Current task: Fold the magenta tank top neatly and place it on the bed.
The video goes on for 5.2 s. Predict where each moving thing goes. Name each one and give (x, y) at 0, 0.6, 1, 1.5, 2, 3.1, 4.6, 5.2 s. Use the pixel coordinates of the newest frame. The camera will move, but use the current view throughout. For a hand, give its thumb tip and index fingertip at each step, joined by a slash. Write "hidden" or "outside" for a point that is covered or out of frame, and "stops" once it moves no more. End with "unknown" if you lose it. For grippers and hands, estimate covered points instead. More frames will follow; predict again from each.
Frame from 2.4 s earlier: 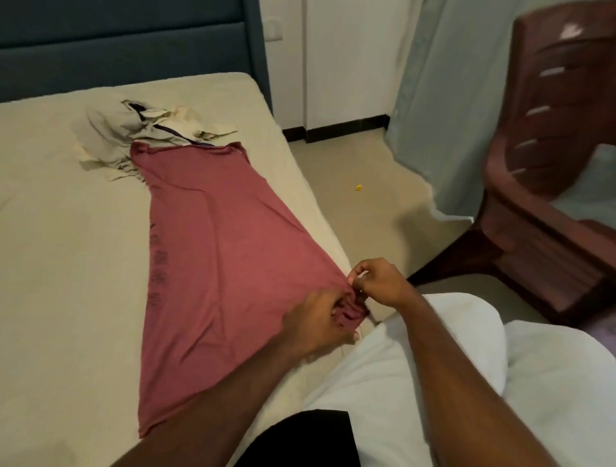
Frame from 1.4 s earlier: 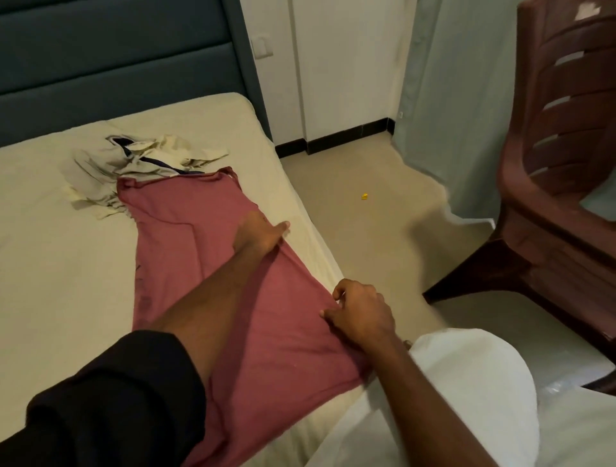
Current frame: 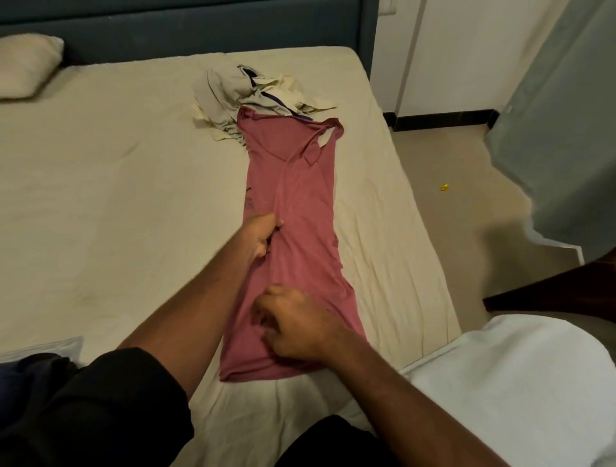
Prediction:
magenta tank top: (294, 231) (290, 243) (290, 240) (287, 234) (288, 257) (292, 267) (289, 253) (288, 265)
left hand: (285, 226)/(286, 222) (270, 341)/(252, 314) (208, 339)/(233, 326) (231, 329)/(241, 332) (222, 291)/(234, 297) (255, 281)/(232, 288) (247, 228)/(244, 220) (226, 296)/(240, 284)
right hand: (266, 324)/(254, 310) (358, 350)/(349, 319) (363, 320)/(334, 281) (343, 312)/(325, 314) (340, 277)/(336, 288) (344, 271)/(367, 269) (328, 184)/(322, 181) (365, 301)/(342, 280)

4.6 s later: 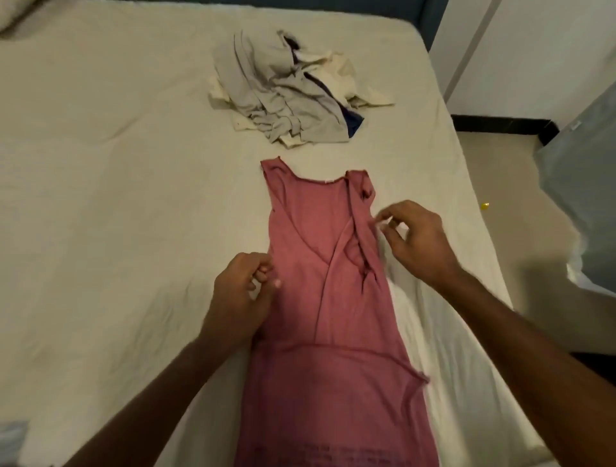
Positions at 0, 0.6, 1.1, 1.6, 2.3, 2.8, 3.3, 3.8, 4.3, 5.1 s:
magenta tank top: (327, 323) (324, 321) (322, 316) (328, 309) (323, 324) (319, 269) (321, 276) (270, 222) (234, 322) (116, 293)
left hand: (273, 280)/(270, 268) (238, 389)/(259, 370) outside/(280, 461) (262, 458)/(285, 410) (299, 390)/(279, 344) (279, 214)/(241, 202) (296, 233)/(296, 221) (208, 208)/(229, 184) (143, 309)/(147, 357) outside
right hand: (389, 227)/(380, 222) (438, 429)/(406, 387) outside/(375, 461) (451, 462)/(416, 424) (402, 371)/(382, 353) (375, 222)/(397, 225) (344, 237)/(345, 229) (284, 289)/(269, 256) (239, 343)/(257, 326) (146, 294)/(150, 251)

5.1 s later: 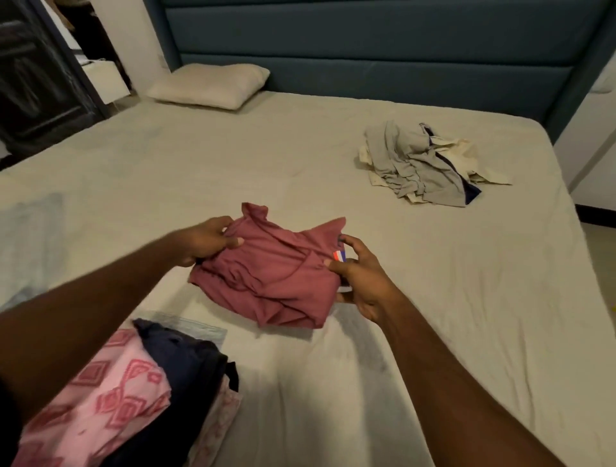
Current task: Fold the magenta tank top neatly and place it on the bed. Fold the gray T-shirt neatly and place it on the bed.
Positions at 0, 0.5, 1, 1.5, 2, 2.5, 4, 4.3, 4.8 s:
magenta tank top: (274, 272) (240, 299) (224, 283) stops
gray T-shirt: (409, 166) (409, 166) (409, 166) (408, 159) (415, 176) (421, 285) (446, 400) (452, 418) (533, 465)
left hand: (245, 241)/(245, 235) (244, 244)/(228, 231) (392, 215)/(375, 225) (394, 213)/(394, 223) (401, 189)/(395, 210) (444, 310)/(436, 283) (438, 354)/(444, 320) (477, 371)/(486, 353) (587, 401)/(569, 405)
right hand: (326, 264)/(331, 241) (326, 269)/(326, 261) (434, 229)/(430, 233) (419, 203)/(411, 200) (410, 242)/(397, 241) (449, 314)/(464, 293) (529, 384)/(532, 379) (530, 392)/(535, 392) outside

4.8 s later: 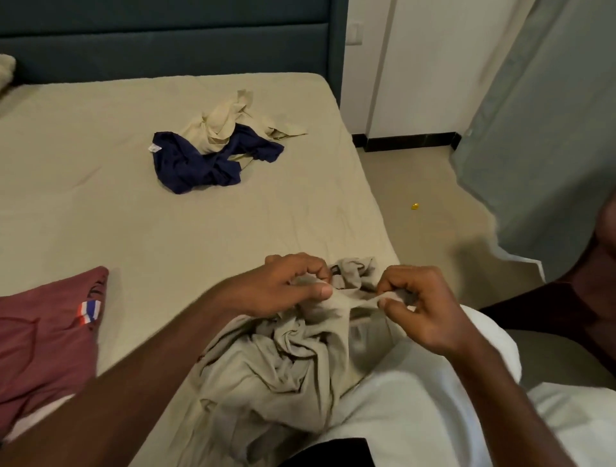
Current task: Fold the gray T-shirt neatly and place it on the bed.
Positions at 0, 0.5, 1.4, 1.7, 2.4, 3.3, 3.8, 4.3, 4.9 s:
gray T-shirt: (294, 361) (303, 372) (326, 385) (331, 383) (335, 389) (316, 280) (290, 317) (273, 363) (287, 354)
left hand: (333, 289)/(326, 297) (301, 321)/(302, 332) (348, 330)/(344, 337) (352, 325)/(353, 333) (355, 321)/(351, 335) (304, 185)/(314, 179) (276, 216)/(270, 183) (254, 203)/(246, 213) (259, 282)/(249, 258)
right hand: (380, 297)/(384, 306) (346, 319)/(335, 315) (358, 325)/(349, 320) (361, 324)/(356, 319) (360, 323)/(358, 318) (379, 170)/(377, 170) (371, 204)/(363, 192) (364, 248)/(373, 246) (371, 257)/(369, 246)

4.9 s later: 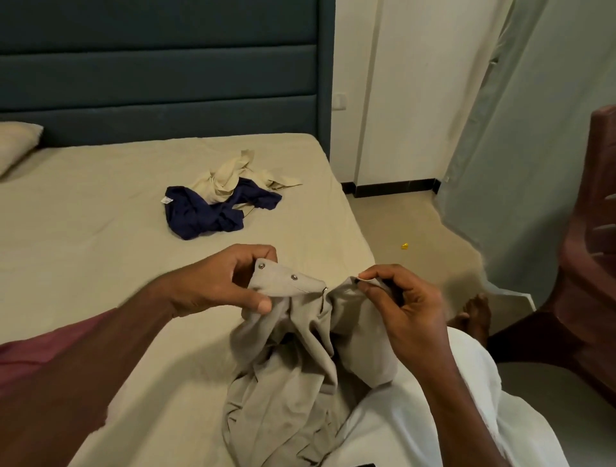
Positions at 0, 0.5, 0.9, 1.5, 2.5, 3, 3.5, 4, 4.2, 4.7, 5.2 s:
gray T-shirt: (298, 366) (315, 358) (320, 367) (327, 363) (328, 376) (338, 365) (338, 368) (336, 377) (338, 377) (338, 380) (326, 333)
left hand: (272, 308)/(263, 288) (309, 292)/(305, 280) (335, 289)/(336, 297) (355, 292)/(355, 282) (359, 303)/(365, 297) (353, 287)/(347, 279) (364, 283)/(367, 289) (371, 301)/(379, 304) (374, 304)/(380, 308) (381, 322)/(379, 316) (339, 213)/(322, 205)
right hand: (364, 286)/(361, 276) (379, 294)/(374, 293) (369, 309)/(361, 308) (366, 308)/(365, 297) (363, 305)/(363, 298) (400, 303)/(397, 298) (389, 302)/(380, 294) (380, 307)/(380, 305) (381, 309)/(384, 306) (382, 312)/(397, 303) (378, 238)/(384, 260)

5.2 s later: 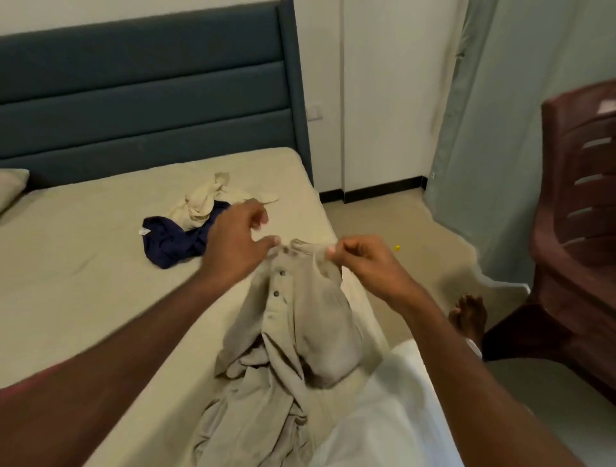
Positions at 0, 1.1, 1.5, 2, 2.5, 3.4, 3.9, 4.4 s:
gray T-shirt: (279, 356) (266, 229) (281, 220) (292, 184) (271, 157) (234, 147) (107, 197) (214, 283)
left hand: (285, 234)/(268, 228) (194, 38)/outside outside outside outside outside unknown
right hand: (326, 254)/(336, 275) (342, 19)/(368, 19) outside outside outside outside unknown

